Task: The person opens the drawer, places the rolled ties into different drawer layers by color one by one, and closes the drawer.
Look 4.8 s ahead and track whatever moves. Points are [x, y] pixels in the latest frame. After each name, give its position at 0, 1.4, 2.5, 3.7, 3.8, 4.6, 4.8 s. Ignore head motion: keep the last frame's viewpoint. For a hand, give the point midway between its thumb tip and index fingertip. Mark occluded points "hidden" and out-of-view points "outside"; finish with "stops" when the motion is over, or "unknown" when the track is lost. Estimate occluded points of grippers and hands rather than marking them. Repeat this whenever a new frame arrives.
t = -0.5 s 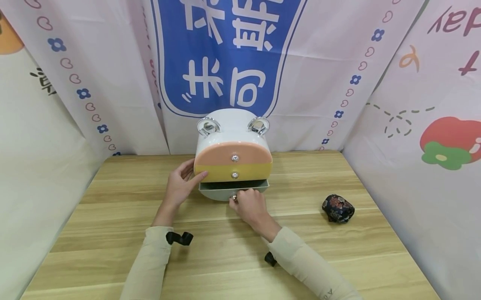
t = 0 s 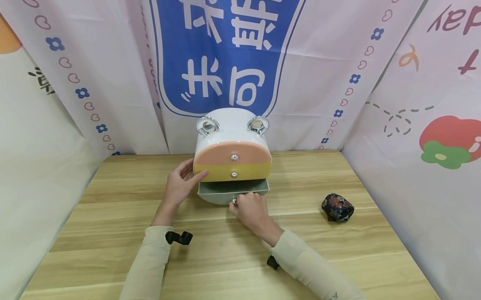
pale green drawer: [226, 197] [228, 204] [227, 210] [228, 214] stops
right hand: [231, 206] [231, 215] [232, 221] [232, 228] [233, 228] [264, 224] [279, 221]

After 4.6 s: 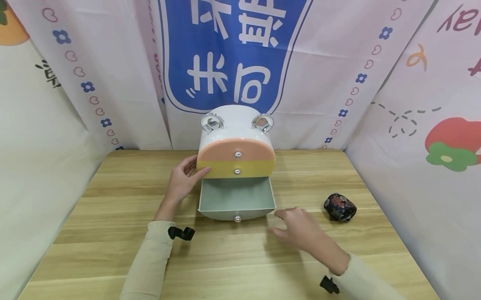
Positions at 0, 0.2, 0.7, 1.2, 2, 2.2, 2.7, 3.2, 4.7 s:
rolled dark floral tie: [340, 208] [340, 208] [340, 208] [338, 206] [340, 207] [340, 207] [339, 206] [338, 205] [336, 186]
right hand: [266, 222] [281, 219] [312, 207] [332, 200] [336, 207] [334, 208] [333, 209] [332, 207] [327, 186]

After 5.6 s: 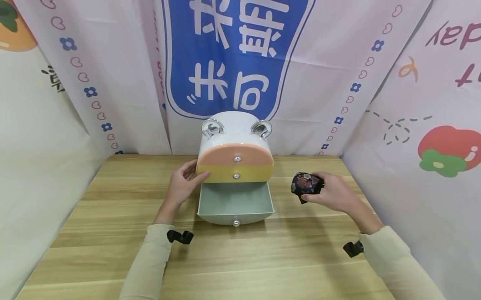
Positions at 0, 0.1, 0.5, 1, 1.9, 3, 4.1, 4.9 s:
rolled dark floral tie: [307, 185] [303, 184] [289, 181] [278, 181] [266, 183] [249, 193] [234, 198] [234, 201]
right hand: [299, 186] [295, 185] [281, 183] [271, 182] [259, 183] [240, 193] [228, 198] [229, 201]

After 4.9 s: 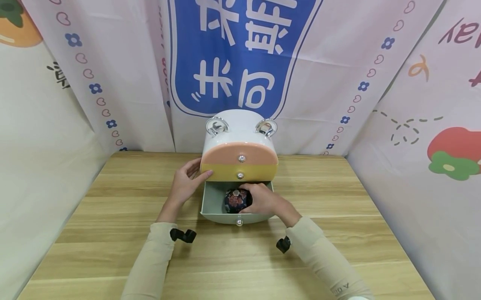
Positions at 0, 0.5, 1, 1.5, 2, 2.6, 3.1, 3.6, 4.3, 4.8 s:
pale green drawer: [232, 216] [232, 216] [232, 216] [232, 216] [232, 216] [232, 216] [232, 216] [232, 216] [232, 211] [232, 206]
right hand: [232, 200] [238, 199] [245, 197] [244, 210] [239, 225] [235, 230] [234, 230] [234, 227] [233, 222] [233, 217]

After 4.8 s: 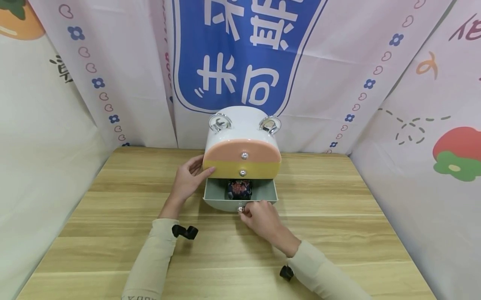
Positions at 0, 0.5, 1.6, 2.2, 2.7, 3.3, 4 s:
pale green drawer: [234, 203] [235, 200] [235, 195] [234, 191] [234, 188] stops
right hand: [235, 214] [236, 210] [236, 205] [235, 201] [235, 198] stops

